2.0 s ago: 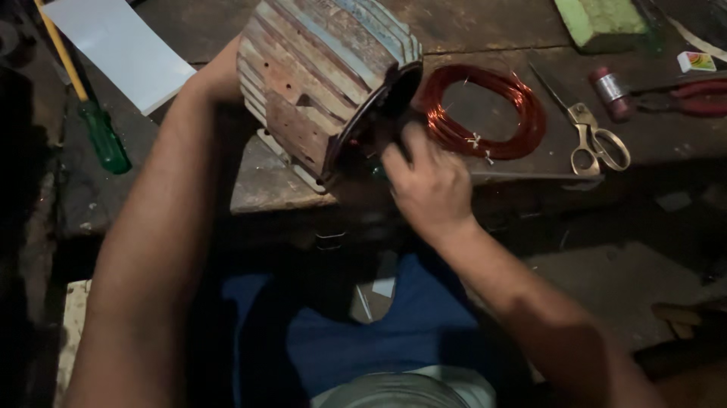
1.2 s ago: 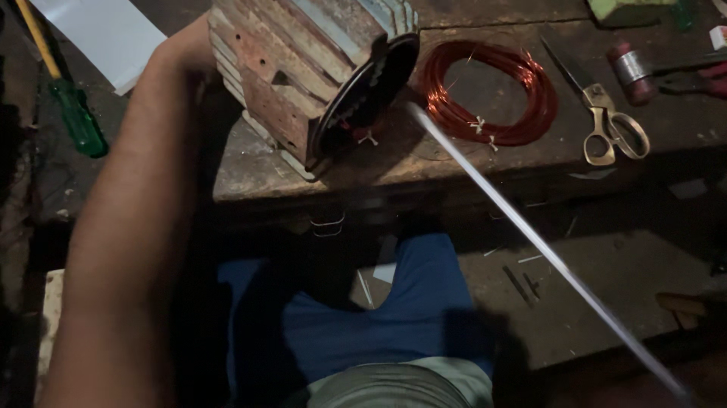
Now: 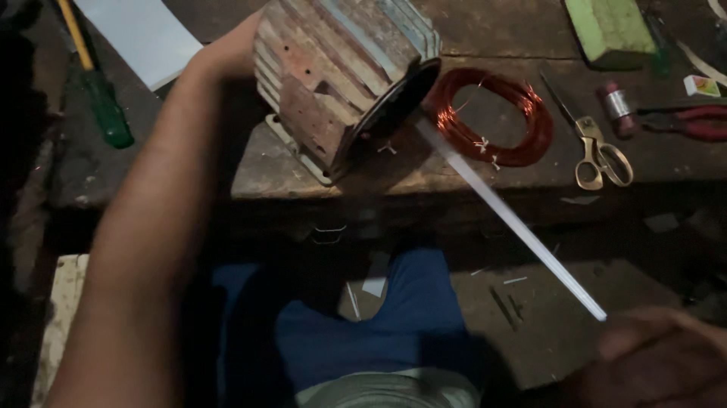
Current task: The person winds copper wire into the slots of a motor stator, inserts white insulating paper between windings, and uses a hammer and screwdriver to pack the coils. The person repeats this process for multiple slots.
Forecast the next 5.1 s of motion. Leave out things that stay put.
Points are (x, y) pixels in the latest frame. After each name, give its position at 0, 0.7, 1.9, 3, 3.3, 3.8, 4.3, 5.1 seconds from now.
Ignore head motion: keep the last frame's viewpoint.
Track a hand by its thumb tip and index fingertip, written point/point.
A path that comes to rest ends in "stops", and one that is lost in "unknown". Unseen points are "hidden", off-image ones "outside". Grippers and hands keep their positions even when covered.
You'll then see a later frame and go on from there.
ribbed metal motor stator: (344, 77) (346, 69) (347, 67) (360, 67) stops
green-handled screwdriver with bare steel shaft: (557, 270) (485, 60) stops
brass-handled scissors: (590, 136) (590, 136) (590, 136) (590, 136) (585, 158) (454, 341) (448, 325) (531, 274)
white insulating paper sheet: (139, 32) (139, 32) (139, 32) (253, 198) (278, 235) (452, 218) (457, 237) (253, 96)
left hand: (312, 58)/(320, 3) (312, 48)/(317, 11) (324, 48)/(335, 14) unknown
right hand: (611, 405)/(605, 388) (417, 147)/(404, 135) (413, 159)/(403, 149) (572, 191)/(598, 167) (584, 206)/(600, 191) (459, 376)/(437, 361) (435, 371)/(434, 357) (512, 319)/(513, 307)

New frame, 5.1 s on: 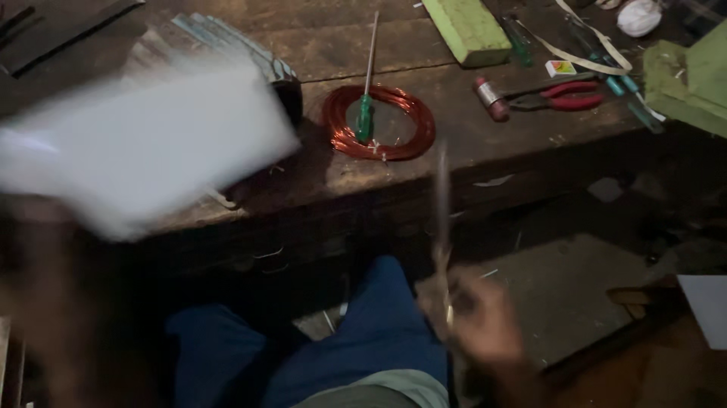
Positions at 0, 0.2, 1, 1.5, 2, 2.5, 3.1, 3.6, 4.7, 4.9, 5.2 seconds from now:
ribbed metal motor stator: (216, 74) (216, 74) (216, 74) (216, 74) (216, 74) (229, 112) (232, 112) (230, 112) (237, 122) stops
brass-handled scissors: (443, 258) (474, 168) (463, 131) stops
white insulating paper sheet: (148, 142) outside (30, 141) stops
small white paper strip: hidden hidden (326, 270) (301, 245) (289, 158) (298, 155) (300, 152) (290, 148) (298, 143) (299, 146) (292, 145)
left hand: (127, 222)/(125, 226) outside (305, 280)/(304, 259) (290, 241)/(281, 225) (98, 20)/(93, 17) (194, 94)/(200, 75) (209, 101)/(220, 63) (203, 97)/(214, 79) (213, 119)/(231, 85) (215, 122)/(235, 86) (215, 107)/(227, 75)
right hand: (426, 303)/(429, 292) (486, 177)/(492, 169) (337, 278)/(335, 259) (319, 251)/(316, 238) (283, 158)/(284, 143) (297, 157)/(300, 131) (292, 160)/(301, 138) (291, 166)/(303, 141) (298, 183)/(291, 170) (299, 190)/(291, 170) (301, 164)/(311, 146)

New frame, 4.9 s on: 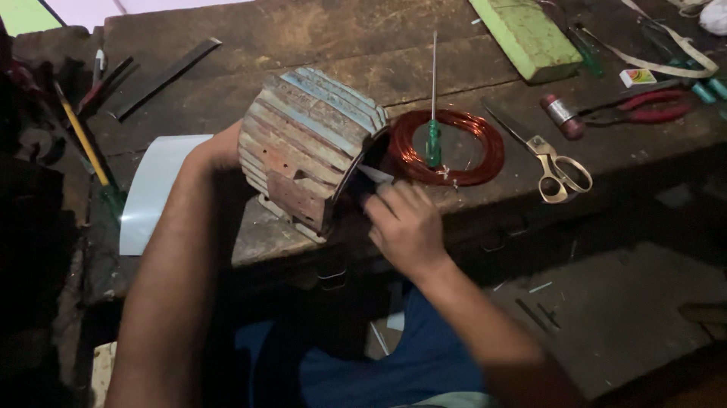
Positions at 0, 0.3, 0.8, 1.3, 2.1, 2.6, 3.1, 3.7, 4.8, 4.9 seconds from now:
ribbed metal motor stator: (312, 151) (312, 151) (303, 147) (298, 146) (300, 145) (298, 146) (305, 144) stops
small white paper strip: (376, 176) (373, 177) (365, 172) (357, 168) (354, 167) (351, 165) hidden hidden hidden hidden
red-faced mallet with metal handle: (565, 117) (565, 117) (565, 117) (565, 117) (565, 117) (565, 117) (565, 117) (565, 117) (578, 196) (454, 231)
left hand: (291, 153)/(306, 115) (291, 138)/(299, 106) (283, 129)/(291, 98) (273, 146)/(286, 117) (279, 132)/(283, 97) (278, 146)/(285, 108) (281, 143)/(286, 100) (285, 122)/(294, 95) (284, 138)/(292, 99) (284, 132)/(290, 95)
right hand: (375, 218)/(370, 200) (381, 195)/(393, 177) (364, 205)/(366, 179) (362, 207)/(350, 193) (363, 187)/(376, 170) (354, 187)/(375, 151) (358, 184)/(369, 163) (350, 177)/(365, 155) (562, 203)/(562, 183) (469, 239)/(469, 218)

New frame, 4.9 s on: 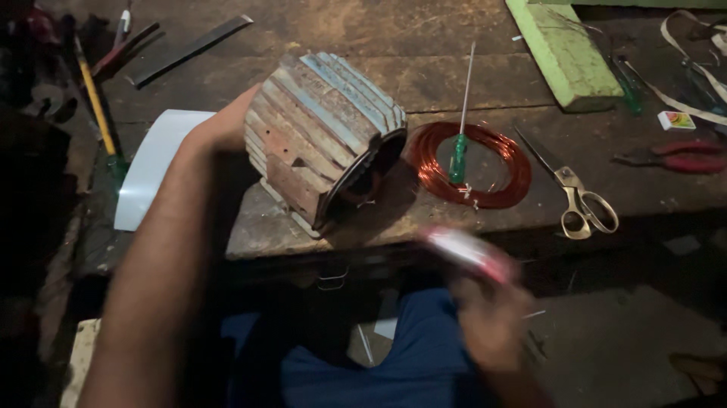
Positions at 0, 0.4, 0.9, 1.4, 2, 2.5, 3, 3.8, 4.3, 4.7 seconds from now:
ribbed metal motor stator: (324, 141) (329, 143) (333, 140) (334, 140) (304, 129) (337, 142) (347, 154) stops
red-faced mallet with metal handle: (468, 256) (419, 201) (419, 194) (395, 216) (518, 235) (446, 259) (418, 285) (392, 263) (406, 229) (450, 254)
left hand: (304, 125)/(316, 88) (300, 128)/(308, 106) (303, 119)/(316, 97) (306, 102)/(326, 94) (272, 138)/(198, 98) (222, 100)/(251, 96) (263, 100)/(317, 110) (260, 100)/(326, 106) (256, 103)/(318, 107) (277, 181)/(252, 139)
right hand: (483, 266)/(485, 244) (418, 251)/(422, 218) (402, 245)/(408, 214) (409, 239)/(408, 213) (513, 280)/(517, 252) (451, 299)/(451, 273) (401, 290)/(398, 278) (392, 285)/(391, 267) (401, 269)/(408, 255) (440, 284)/(442, 267)

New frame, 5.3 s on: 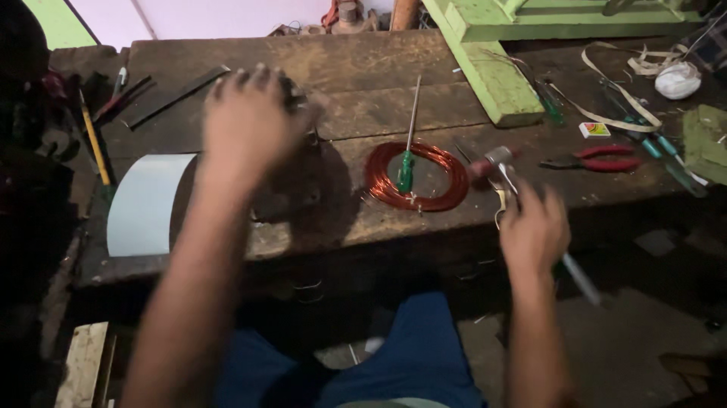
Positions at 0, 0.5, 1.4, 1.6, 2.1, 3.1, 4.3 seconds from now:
ribbed metal motor stator: (278, 153) (298, 168) (289, 169) stops
green-handled screwdriver with bare steel shaft: (411, 135) (409, 136) (470, 110) stops
red-faced mallet with metal handle: (500, 168) (485, 152) stops
small copper wire coil: (416, 177) (416, 177) (416, 177) (416, 177) (416, 179) (439, 229) (449, 295)
left hand: (295, 92)/(250, 57) (311, 189)/(321, 120) (395, 232)/(399, 196) (401, 253)/(410, 219) (414, 231)/(403, 200) (404, 221)/(417, 211) (413, 283)/(424, 285)
right hand: (510, 197)/(518, 177) (396, 183)/(405, 164) (438, 194)/(434, 182) (425, 208)/(416, 183) (434, 216)/(431, 195) (440, 280)/(444, 271) (493, 350)/(477, 324)

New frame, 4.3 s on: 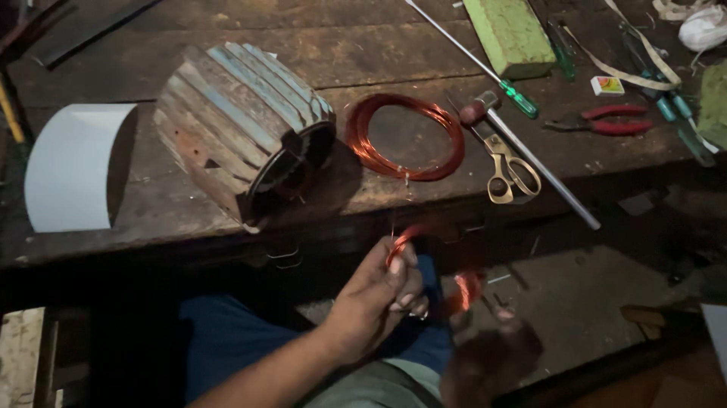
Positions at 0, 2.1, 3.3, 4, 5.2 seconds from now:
small copper wire coil: (435, 270) (450, 233) (343, 301) (355, 288) (332, 254)
left hand: (397, 262)/(409, 264) (406, 252)/(407, 251) (302, 278)/(328, 300) (325, 284)/(349, 273) (316, 256)/(322, 252)
right hand: (475, 319)/(460, 292) (415, 247)/(409, 241) (380, 305)/(393, 231) (343, 328)/(379, 246) (322, 282)/(334, 266)

